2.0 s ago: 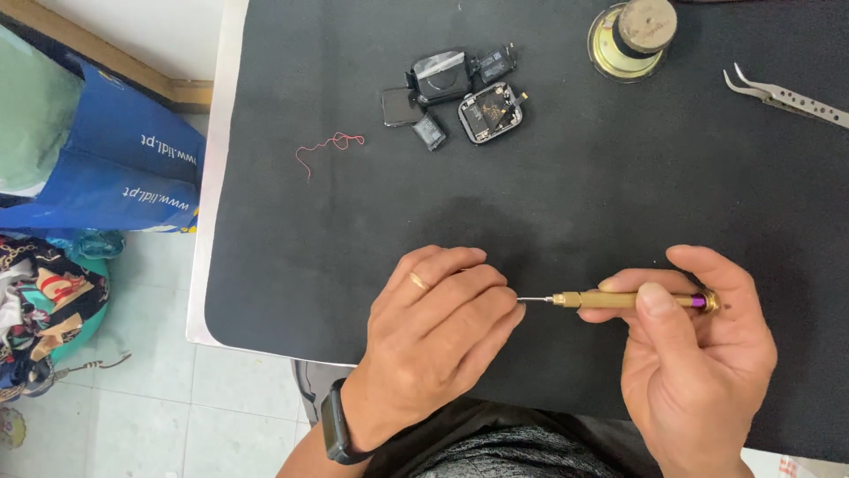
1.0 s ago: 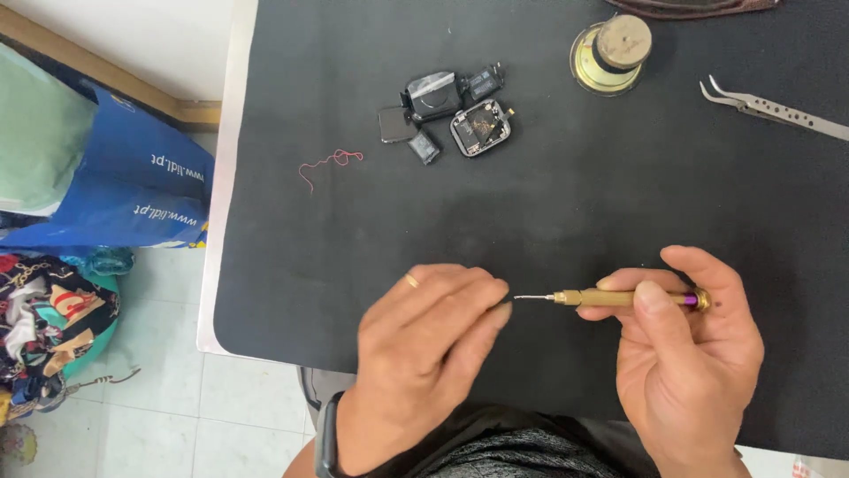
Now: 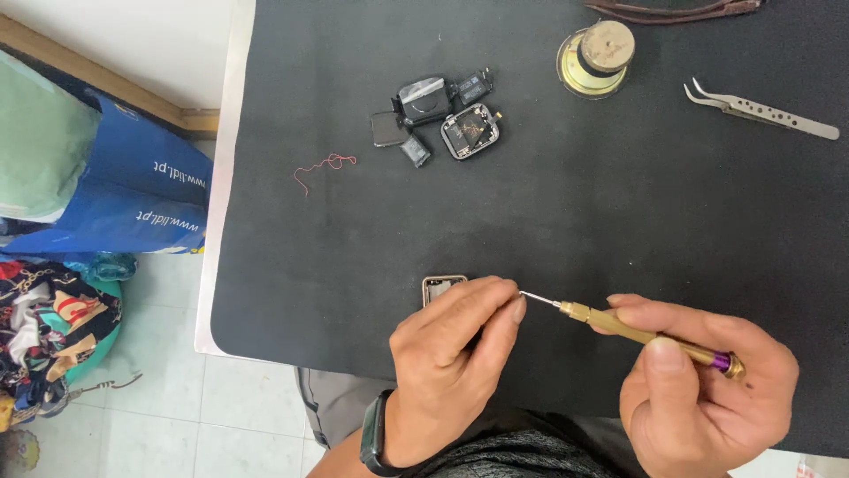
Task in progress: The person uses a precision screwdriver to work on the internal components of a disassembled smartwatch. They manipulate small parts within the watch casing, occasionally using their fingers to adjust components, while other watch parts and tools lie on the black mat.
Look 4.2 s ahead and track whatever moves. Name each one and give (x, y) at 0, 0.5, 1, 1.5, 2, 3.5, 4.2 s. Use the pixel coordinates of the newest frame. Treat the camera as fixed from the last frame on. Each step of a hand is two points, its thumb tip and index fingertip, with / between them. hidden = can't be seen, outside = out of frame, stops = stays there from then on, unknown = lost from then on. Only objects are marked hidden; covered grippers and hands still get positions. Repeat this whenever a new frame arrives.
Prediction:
gold precision screwdriver with purple band: (634, 333) (627, 305) (627, 305) (627, 306) (671, 327) (664, 335) (662, 327)
left hand: (513, 298)/(516, 298) (525, 306)/(527, 297) (529, 311)/(533, 305) (526, 312)/(533, 307) (528, 312)/(533, 316) (531, 316)/(537, 321) (537, 322)/(543, 323)
right hand: (664, 340)/(713, 315) (668, 307)/(685, 260) (666, 305)/(680, 258) (669, 307)/(685, 260) (719, 324)/(781, 287) (670, 321)/(639, 310) (671, 316)/(690, 254)

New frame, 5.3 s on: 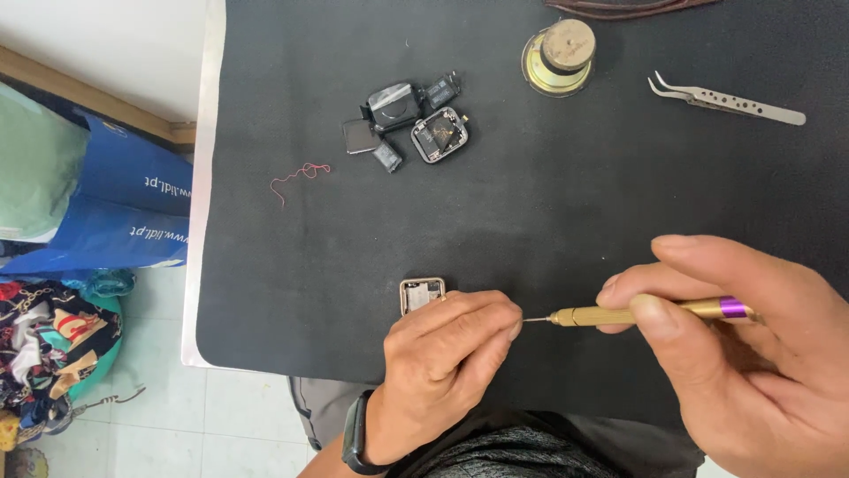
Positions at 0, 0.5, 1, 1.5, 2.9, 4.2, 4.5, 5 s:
gold precision screwdriver with purple band: (634, 315) (631, 316) (630, 315) (631, 315) (641, 285) (622, 266) stops
left hand: (513, 319)/(516, 317) (516, 318)/(519, 316) (519, 320)/(520, 314) (520, 322)/(521, 313) (515, 307)/(507, 307) (517, 322)/(501, 319) (514, 319)/(505, 319) (492, 314)/(500, 320)
right hand: (648, 304)/(667, 246) (641, 308)/(666, 248) (638, 308)/(659, 246) (644, 309)/(663, 247) (661, 259)/(701, 189) (638, 221)/(646, 179) (627, 223)/(637, 181) (633, 226)/(646, 179)

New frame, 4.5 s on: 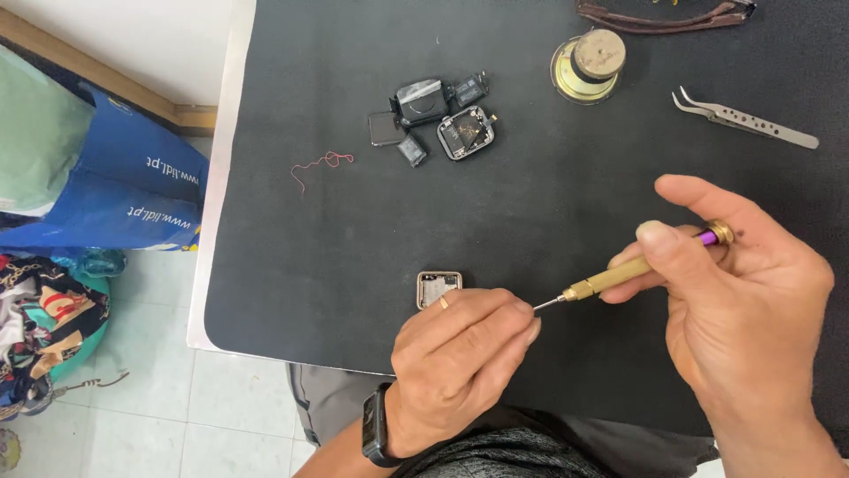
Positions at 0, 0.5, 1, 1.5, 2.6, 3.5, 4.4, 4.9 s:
gold precision screwdriver with purple band: (634, 268) (636, 270) (700, 310) (687, 331) (673, 335) (685, 336) (699, 302) (707, 287)
left hand: (535, 314)/(526, 313) (513, 308)/(519, 314) (510, 264)/(534, 308) (515, 248)/(524, 291) (513, 234)/(528, 279) (531, 241)/(546, 280) (521, 250)/(563, 273) (548, 268)/(577, 278)
right hand: (647, 228)/(656, 188) (651, 231)/(667, 186) (741, 321)/outside (718, 341)/(833, 276) (690, 337)/(820, 295) (705, 331)/(829, 296) (746, 289)/(828, 237) (755, 276)/(819, 213)

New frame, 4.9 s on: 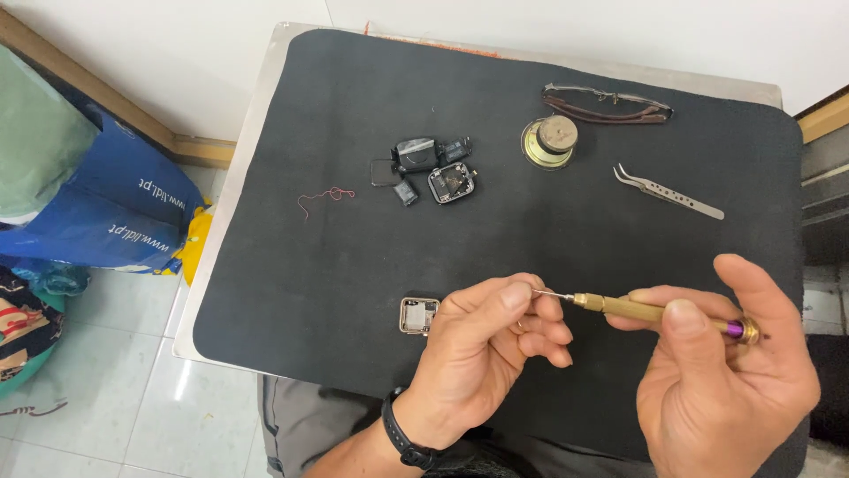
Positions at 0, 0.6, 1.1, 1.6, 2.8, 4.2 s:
gold precision screwdriver with purple band: (647, 312) (640, 309) (638, 300) (630, 294) (653, 320) (652, 332)
left hand: (526, 289)/(548, 298) (525, 289)/(542, 315) (520, 280)/(548, 303) (545, 317)/(559, 297) (506, 292)/(521, 333) (510, 297)/(521, 336)
right hand: (680, 303)/(721, 258) (677, 299)/(712, 252) (673, 287)/(694, 245) (665, 279)/(667, 241) (692, 300)/(737, 258) (682, 321)/(736, 266)

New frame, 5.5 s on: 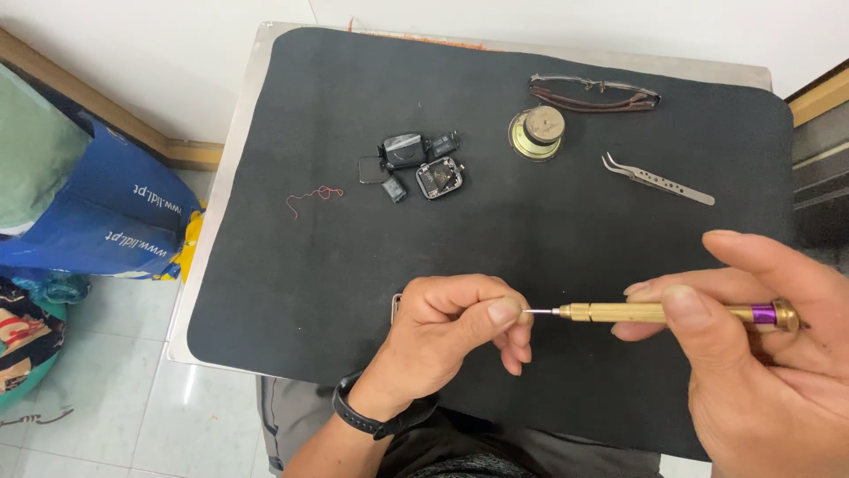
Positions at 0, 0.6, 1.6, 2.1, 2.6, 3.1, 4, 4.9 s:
gold precision screwdriver with purple band: (655, 313) (651, 306) (634, 278) (641, 275) (587, 291) (554, 292) (494, 346) (545, 240)
open gold smartwatch casing: (399, 308) (399, 308) (399, 308) (399, 308) (399, 308) (398, 327) (386, 327) (397, 309)
left hand: (513, 304)/(524, 336) (512, 306)/(524, 334) (496, 284)/(534, 313) (481, 269)/(514, 303) (396, 339)/(373, 290) (392, 325)/(397, 311) (383, 336)/(379, 321) (405, 327)/(381, 290)
right hand: (687, 288)/(717, 237) (674, 277)/(705, 230) (659, 244)/(671, 203) (673, 240)/(688, 202) (608, 260)/(609, 238) (572, 265)/(553, 285) (503, 352)/(500, 313) (560, 205)/(551, 231)

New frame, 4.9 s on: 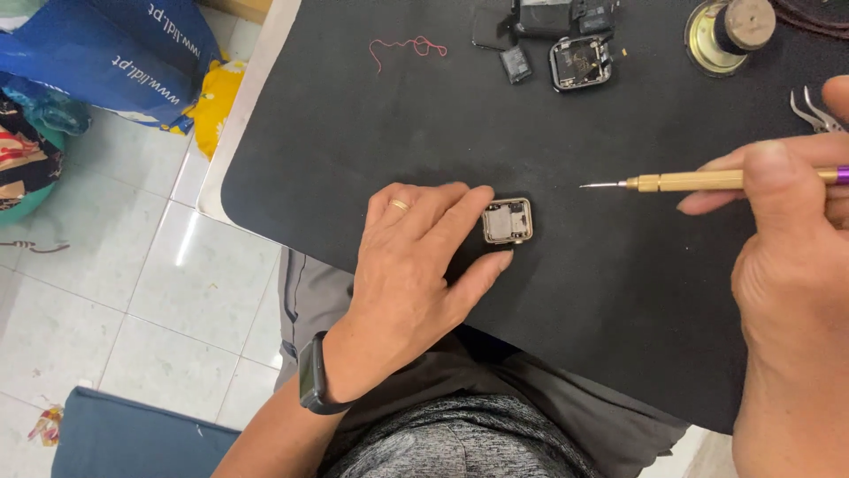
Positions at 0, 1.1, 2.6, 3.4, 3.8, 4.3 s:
gold precision screwdriver with purple band: (719, 181) (666, 217) (601, 237) (598, 234) (592, 230) (584, 224)
open gold smartwatch casing: (507, 222) (511, 209) (511, 206) stops
left hand: (504, 247)/(486, 194) (503, 230)/(491, 196) (510, 236)/(494, 197) (512, 231)/(497, 197) stops
right hand: (775, 136)/(730, 171) (697, 199)/(757, 151) (600, 214)/(598, 228) (592, 219)/(597, 229) (584, 214)/(593, 223) (574, 217)/(584, 216)

